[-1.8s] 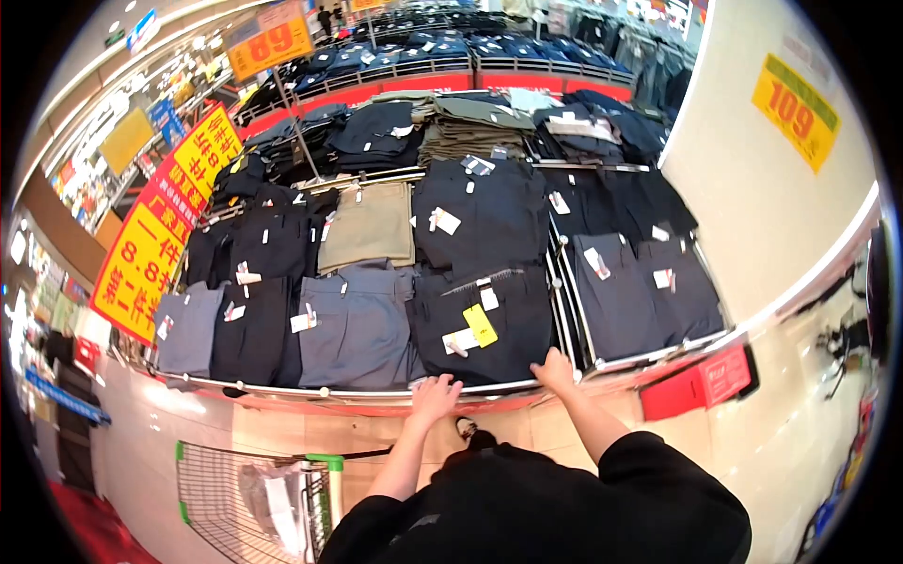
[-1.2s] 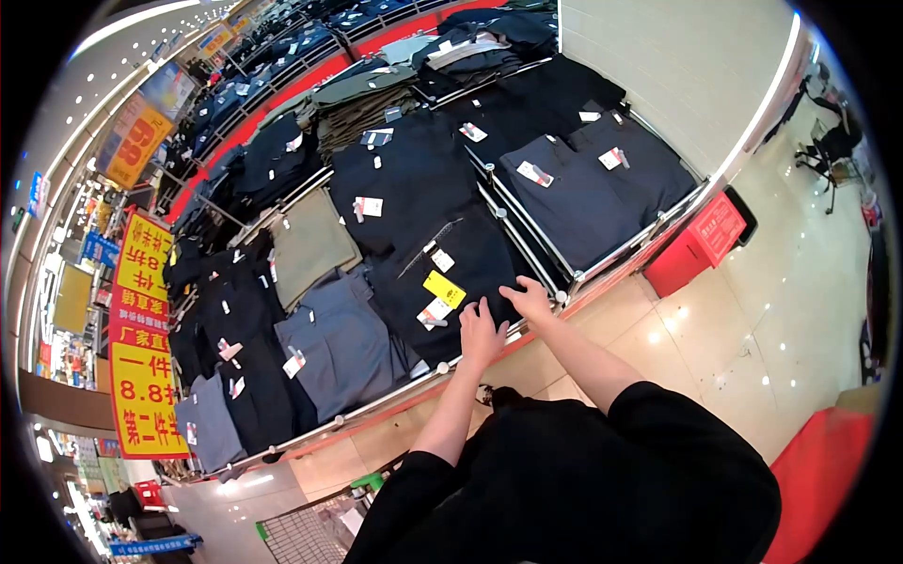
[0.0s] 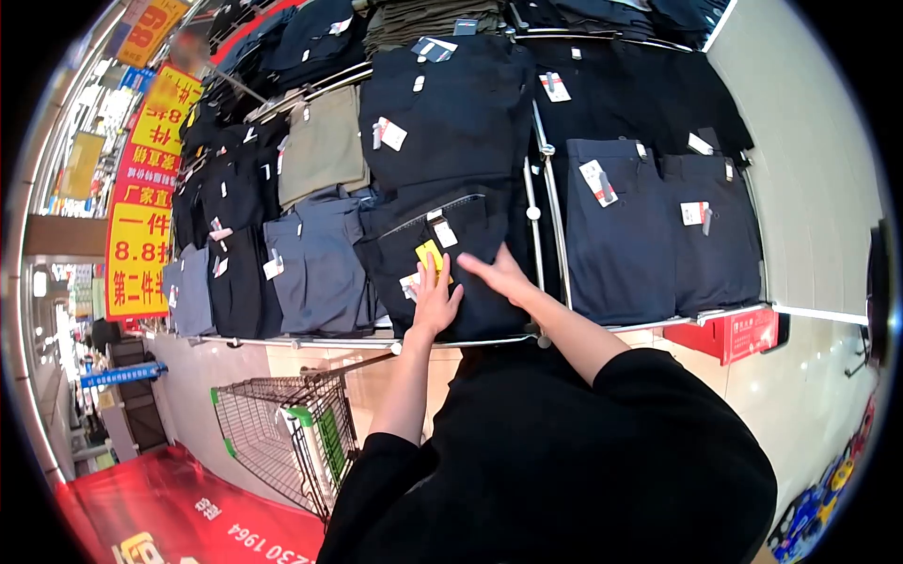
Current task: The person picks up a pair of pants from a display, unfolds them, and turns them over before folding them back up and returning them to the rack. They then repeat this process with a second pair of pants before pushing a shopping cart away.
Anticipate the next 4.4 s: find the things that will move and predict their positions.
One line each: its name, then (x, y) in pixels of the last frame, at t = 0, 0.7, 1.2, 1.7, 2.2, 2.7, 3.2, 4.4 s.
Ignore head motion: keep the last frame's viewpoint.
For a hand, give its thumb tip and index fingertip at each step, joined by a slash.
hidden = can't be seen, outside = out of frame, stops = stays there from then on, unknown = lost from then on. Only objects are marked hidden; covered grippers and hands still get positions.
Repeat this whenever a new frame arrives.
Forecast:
black pants with yellow tag: (449, 265) (438, 263) (444, 260) (426, 278) (423, 277) (431, 282) (432, 281) (431, 260)
left hand: (459, 289)/(445, 256) (451, 295)/(436, 269) (451, 284)/(446, 248) (404, 311)/(397, 291) (401, 295)/(403, 283) (421, 307)/(419, 300) (410, 304)/(407, 291) (369, 341)/(363, 329)
right hand: (465, 257)/(481, 239) (486, 267)/(481, 240) (497, 320)/(524, 283) (440, 356)/(449, 332) (435, 296)/(450, 275) (436, 320)/(452, 318) (438, 304)/(451, 304) (435, 252)/(430, 220)

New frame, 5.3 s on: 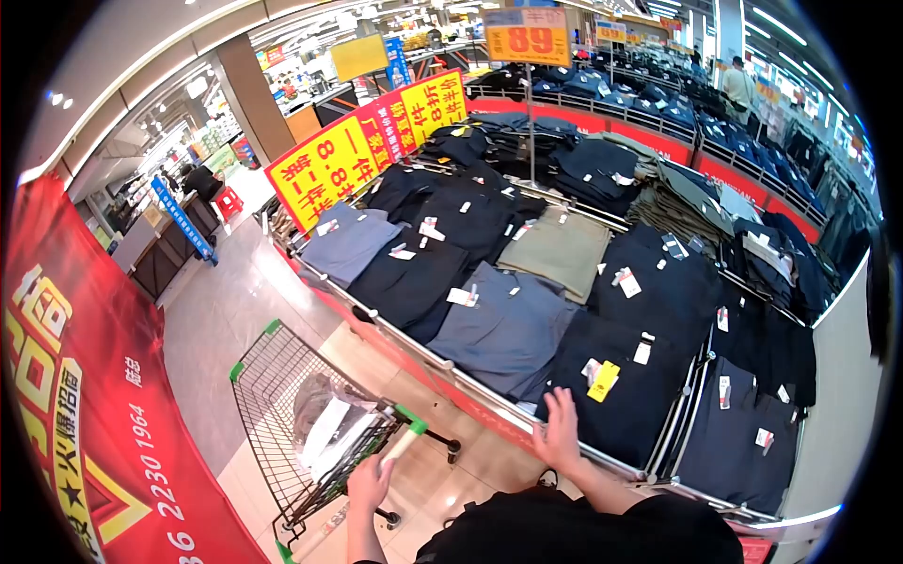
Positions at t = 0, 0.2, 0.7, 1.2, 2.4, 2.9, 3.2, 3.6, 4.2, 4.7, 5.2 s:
wire shopping cart with green trim: (310, 426) (285, 439) (233, 441) (232, 383) (293, 268) stops
left hand: (390, 462)/(380, 460) (372, 486)/(364, 481) (305, 477)/(297, 468) (295, 429)/(282, 418) (368, 381)/(369, 379) (364, 382)/(361, 389) (373, 380)/(371, 387) (421, 379)/(416, 385) (435, 400)/(428, 407) (431, 413)/(427, 421) (428, 408)/(426, 416)
right hand: (538, 426)/(552, 397) (417, 468)/(413, 439) (308, 466)/(294, 445) (388, 442)/(382, 430) (397, 402)/(417, 413) (426, 390)/(433, 400) (426, 360)/(434, 365) (473, 353)/(479, 357) (485, 380)/(490, 392) stops

